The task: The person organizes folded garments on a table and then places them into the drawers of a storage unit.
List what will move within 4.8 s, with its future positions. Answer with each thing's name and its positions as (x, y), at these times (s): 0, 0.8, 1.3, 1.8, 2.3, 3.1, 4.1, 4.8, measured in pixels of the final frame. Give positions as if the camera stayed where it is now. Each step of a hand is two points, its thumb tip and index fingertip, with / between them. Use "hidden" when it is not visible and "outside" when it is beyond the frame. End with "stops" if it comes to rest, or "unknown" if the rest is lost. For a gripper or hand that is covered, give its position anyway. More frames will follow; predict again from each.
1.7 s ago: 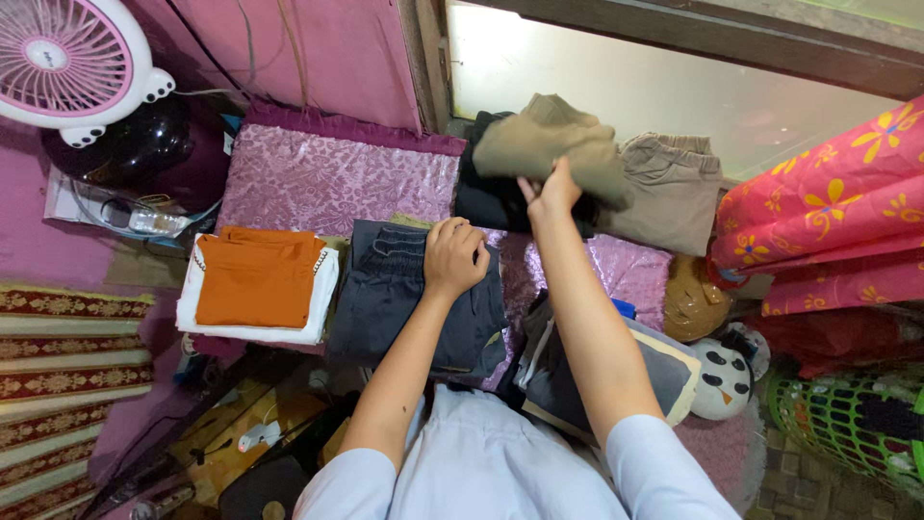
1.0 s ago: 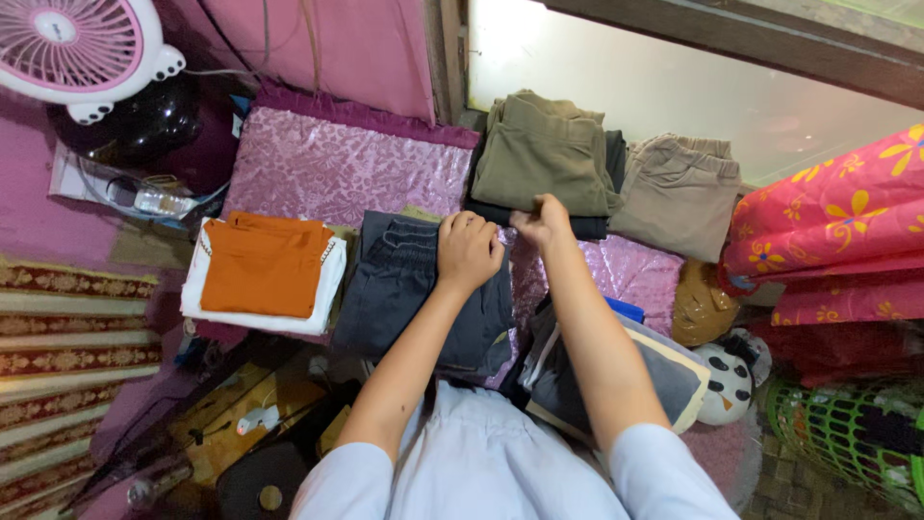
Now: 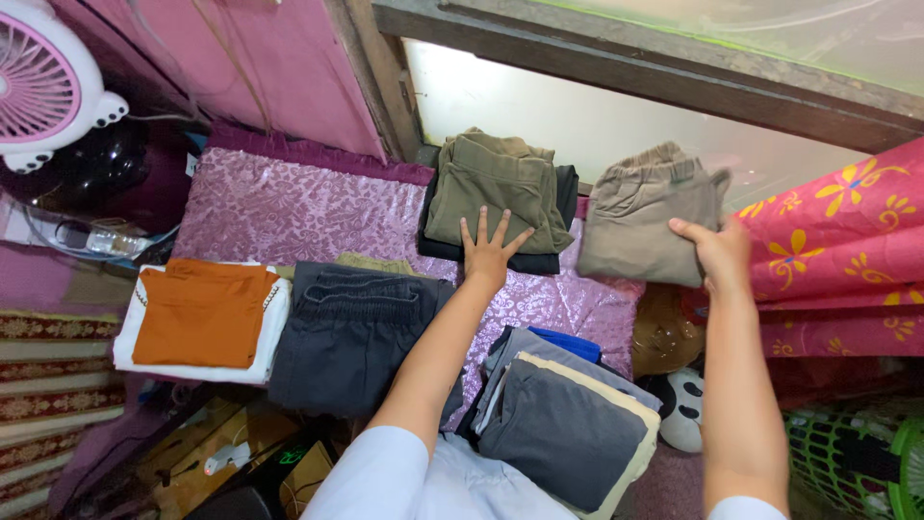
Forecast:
folded olive green pants: (495, 192) (495, 192) (481, 225) (477, 232) (477, 232) hidden hidden hidden
folded khaki pants: (650, 220) (508, 182) (547, 238) (550, 271) (550, 271) (550, 271) hidden hidden
folded black garment: (527, 261) (500, 254) (538, 310) (535, 345) (535, 345) (535, 345) hidden hidden
folded clothes stack with gray top and cream layer: (566, 426) (566, 426) (566, 426) (566, 426) (541, 429) outside outside outside
left hand: (494, 260)/(532, 227) (473, 192)/(430, 180) (518, 251)/(498, 251) (524, 293)/(483, 246) (482, 356)/(488, 364) (587, 512)/(585, 510) outside outside
right hand: (674, 222)/(687, 212) (539, 194)/(573, 191) (592, 254)/(621, 248) (689, 342)/(685, 336) (643, 457)/(600, 420) outside outside outside

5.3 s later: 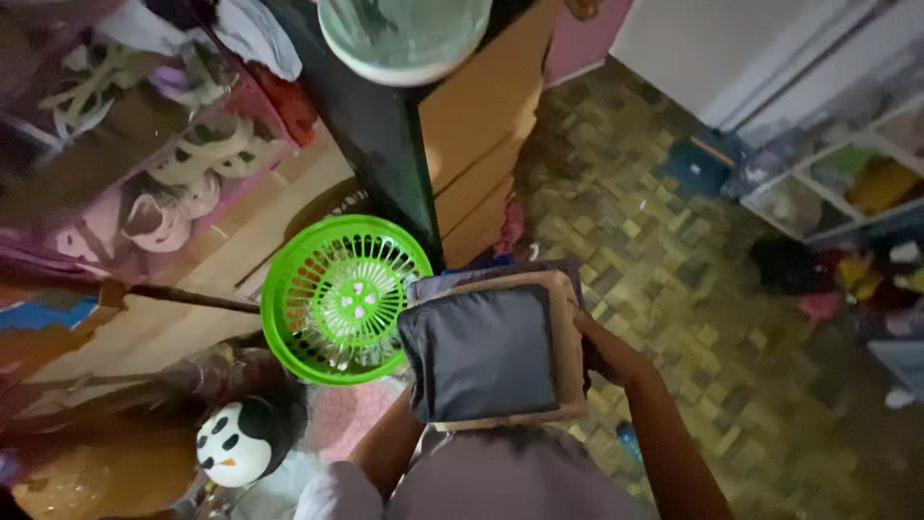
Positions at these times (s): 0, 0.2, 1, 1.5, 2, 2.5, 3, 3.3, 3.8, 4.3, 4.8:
folded clothes stack with gray top and cream layer: (488, 350) (503, 333) (559, 304) (580, 321) (584, 333) (594, 337) (616, 339) (634, 338) (625, 303) (519, 163) (500, 174)
tan cabinet door: (476, 195) (476, 195) (497, 207) (472, 220) (456, 206) (450, 236) stops
left hand: (463, 318)/(475, 316) (465, 303)/(477, 299) (510, 311)/(519, 299) (522, 331)/(531, 316) (524, 346)/(532, 328) (527, 340)/(537, 322) (538, 335)/(551, 316) (534, 342)/(551, 323) (579, 317)/(565, 310) (486, 189)/(488, 201) (441, 194)/(449, 191)
right hand: (581, 311)/(561, 323) (597, 289)/(582, 288) (547, 176)/(541, 143) (529, 230)/(526, 221) (519, 247)/(501, 237) (584, 254)/(561, 255) (625, 262)/(602, 268) (659, 275)/(636, 282) (655, 261)/(633, 273) (548, 129)/(534, 143) (512, 129)/(503, 142)

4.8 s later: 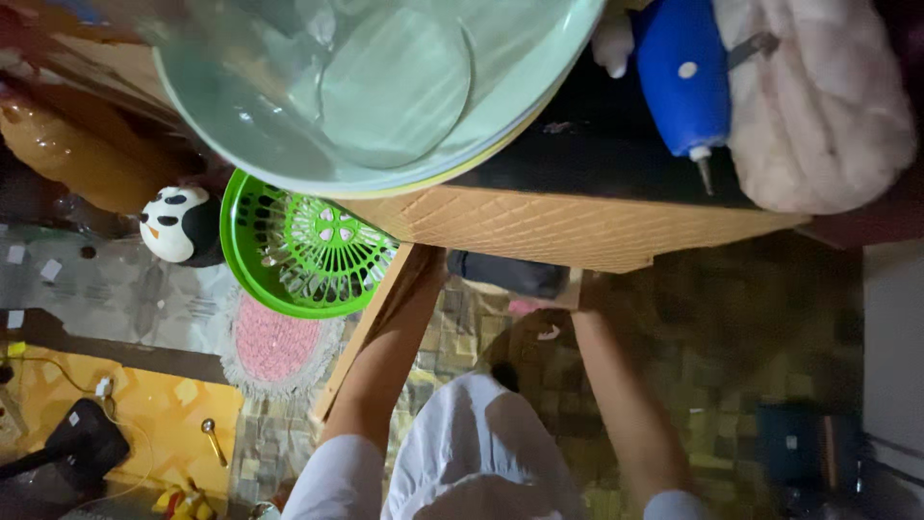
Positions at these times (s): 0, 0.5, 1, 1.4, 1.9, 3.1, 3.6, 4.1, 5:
tan cabinet door: (368, 321) (368, 321) (368, 321) (368, 321) (368, 321) (490, 284) (486, 269) (491, 262) (427, 288)
left hand: (453, 228)/(471, 226) (440, 275)/(439, 269) (488, 238)/(505, 238) (473, 205)/(494, 191) (510, 281)/(508, 275) (492, 249)/(522, 245) (477, 236)/(516, 203) (457, 253)/(482, 248) (127, 353)/(157, 339)
right hand: (570, 240)/(557, 236) (579, 255)/(571, 248) (557, 248)/(557, 249) (562, 229)/(559, 218) (552, 260)/(539, 264) (573, 286)/(578, 263) (563, 252)/(556, 266) (553, 296)/(555, 282) (292, 342)/(294, 331)

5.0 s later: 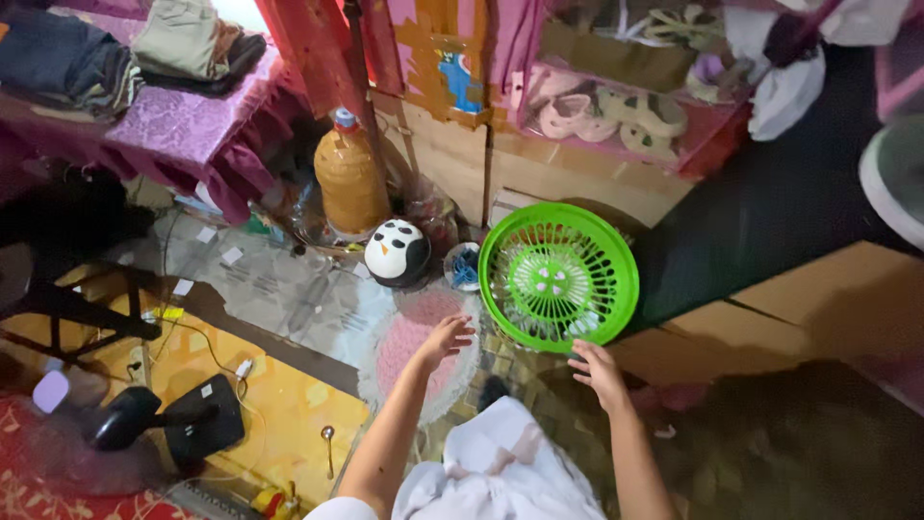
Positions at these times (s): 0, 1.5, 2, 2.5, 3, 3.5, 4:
folded clothes stack with orange top and white layer: hidden outside outside outside outside outside (1, 66)
left hand: (461, 318)/(468, 316) (227, 206)/(243, 210) (156, 153)/(173, 156) (109, 117)/(129, 123) (50, 74)/(78, 85) outside outside
right hand: (586, 348)/(576, 342) (324, 213)/(325, 217) (238, 142)/(241, 145) (201, 145)/(208, 150) (167, 107)/(174, 113) outside outside/(26, 69)

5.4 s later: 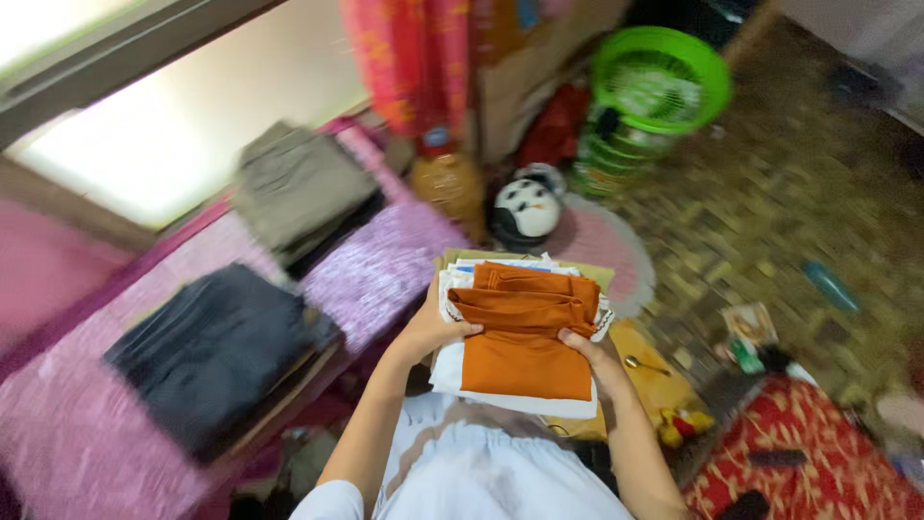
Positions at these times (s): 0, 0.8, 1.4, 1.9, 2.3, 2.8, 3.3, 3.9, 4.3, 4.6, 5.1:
folded clothes stack with orange top and white layer: (523, 332) (748, 168) (874, 95) outside outside outside outside outside outside outside outside
left hand: (477, 330)/(454, 264) (724, 137)/(692, 123) (852, 69)/(799, 54) outside outside outside outside (857, 29)/(856, 30) (847, 22)/(843, 25) outside (792, 2)/outside
right hand: (566, 334)/(561, 310) (796, 173)/(779, 172) (922, 92)/(907, 96) outside outside outside outside outside outside outside outside

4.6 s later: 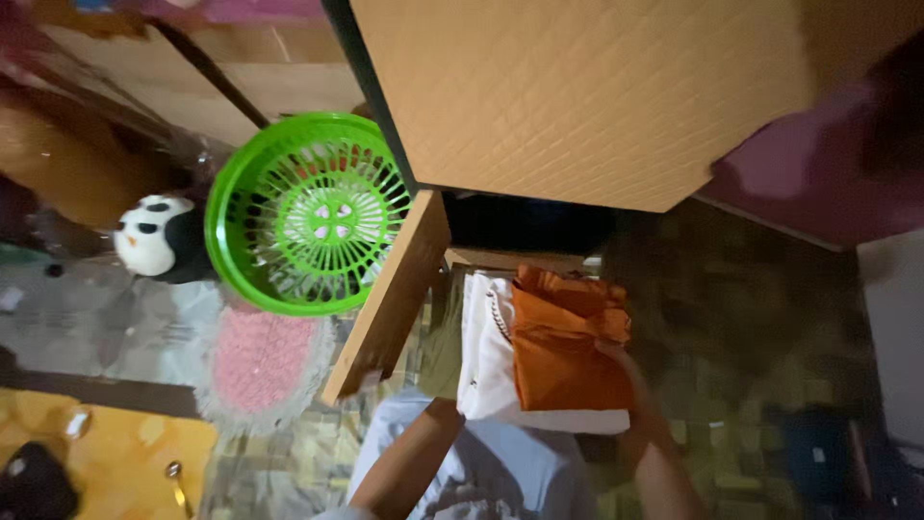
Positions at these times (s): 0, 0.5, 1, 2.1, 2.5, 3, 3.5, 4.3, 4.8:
folded clothes stack with gray top and cream layer: hidden (514, 162) (513, 183) (533, 242) (544, 256) (544, 256) (544, 256) (558, 264) (560, 287)
folded clothes stack with orange top and white layer: (552, 350) (528, 328) (593, 352) (635, 382) (621, 370) (548, 373) (527, 398) stops
left hand: (508, 353)/(511, 346) (509, 312)/(511, 302) (516, 249)/(519, 229) (481, 265)/(492, 259) (522, 320)/(532, 328) (503, 341)/(504, 339) (481, 290)/(479, 266) (536, 281)/(537, 262) unknown
right hand: (604, 349)/(586, 332) (570, 318)/(554, 300) (617, 353)/(597, 330) (656, 374)/(627, 349) (645, 373)/(615, 350) (596, 375)/(573, 363) (561, 385)/(551, 386) (596, 263)/(579, 240) (596, 297)/(583, 280)

